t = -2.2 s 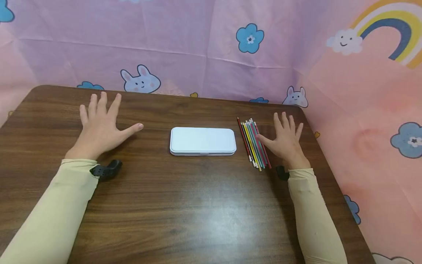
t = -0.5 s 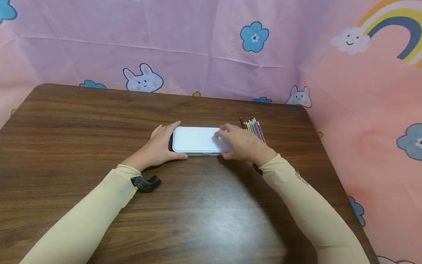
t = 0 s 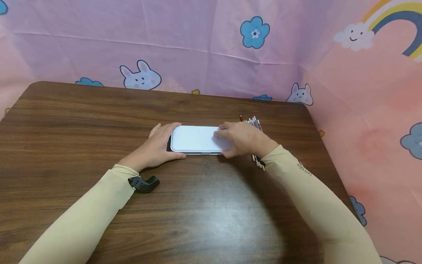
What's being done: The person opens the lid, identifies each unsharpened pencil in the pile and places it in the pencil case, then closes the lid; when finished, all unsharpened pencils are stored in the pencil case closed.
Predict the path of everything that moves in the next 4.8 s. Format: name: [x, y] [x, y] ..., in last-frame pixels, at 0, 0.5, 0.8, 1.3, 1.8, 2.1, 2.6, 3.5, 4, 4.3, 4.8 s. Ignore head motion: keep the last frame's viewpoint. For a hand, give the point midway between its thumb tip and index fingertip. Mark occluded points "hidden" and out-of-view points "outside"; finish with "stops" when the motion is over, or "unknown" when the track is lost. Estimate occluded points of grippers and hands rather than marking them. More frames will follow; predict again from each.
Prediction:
white pencil case: [203, 139] [203, 141] [204, 140] [204, 138] [204, 130] stops
right hand: [212, 144] [212, 140] [214, 138] [221, 125] [226, 104] [226, 102] [223, 108] [230, 109] [254, 124] [259, 138] [261, 142]

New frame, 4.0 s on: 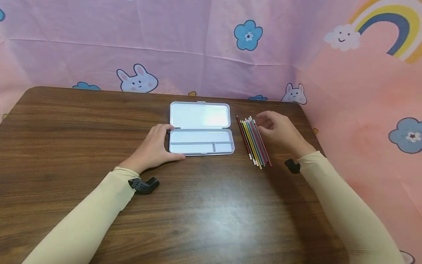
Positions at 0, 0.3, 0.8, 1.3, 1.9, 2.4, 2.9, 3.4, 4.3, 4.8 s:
red patterned pencil: [263, 143] [263, 143] [263, 143] [264, 143] [264, 144] [270, 143] [270, 143] [269, 140] [270, 138] [271, 134]
right hand: [250, 124] [256, 137] [257, 141] [258, 142] [259, 146] [264, 148] [267, 154] [270, 155] [274, 153] [276, 150]

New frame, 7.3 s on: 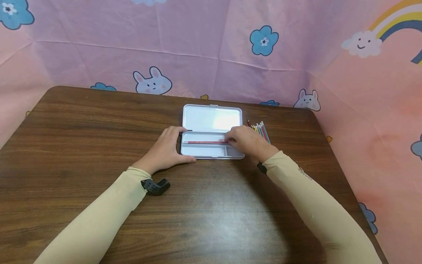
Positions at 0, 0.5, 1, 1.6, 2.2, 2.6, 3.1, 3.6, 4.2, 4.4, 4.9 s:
green pencil: hidden hidden hidden hidden [270, 145] [273, 145] [278, 146] [278, 137] [257, 130] [244, 132] [212, 135]
right hand: [219, 142] [220, 143] [220, 142] [225, 136] [265, 148] [269, 151] [277, 156] [283, 150] [267, 143] [254, 142] [229, 141]

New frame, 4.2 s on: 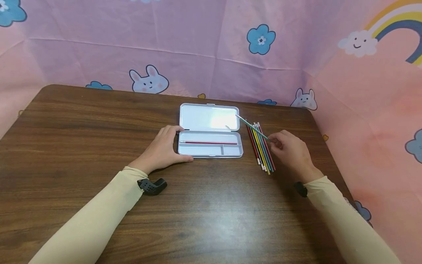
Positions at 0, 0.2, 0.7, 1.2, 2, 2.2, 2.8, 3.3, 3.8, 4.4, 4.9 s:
green pencil: [255, 129] [241, 131] [209, 134] [207, 135] [208, 140] stops
right hand: [264, 142] [251, 141] [227, 140] [218, 136] [214, 140] [215, 140] [227, 138] [261, 149] [262, 153] [265, 155] [270, 156]

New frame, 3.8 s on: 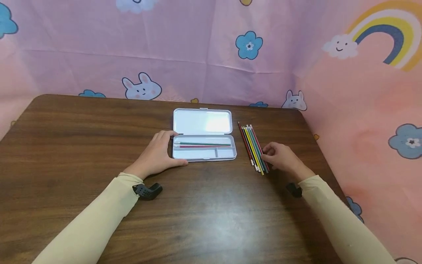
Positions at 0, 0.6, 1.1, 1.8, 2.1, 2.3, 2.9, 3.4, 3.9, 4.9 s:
red pencil: [260, 148] [261, 148] [262, 145] [263, 141] [258, 131] [246, 129] [204, 137] [202, 141] stops
right hand: [256, 155] [259, 156] [263, 157] [268, 155] [264, 148] [254, 144] [221, 141] [210, 140] stops

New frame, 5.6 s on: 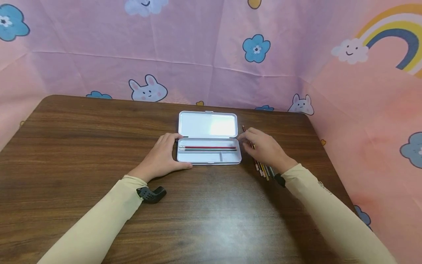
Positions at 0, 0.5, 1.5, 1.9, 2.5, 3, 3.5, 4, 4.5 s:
green pencil: hidden [265, 155] [270, 154] [270, 142] [242, 134] [208, 143] stops
right hand: [234, 143] [258, 154] [268, 163] [273, 156] [249, 145] [220, 145] [212, 143] [211, 145] [228, 142]

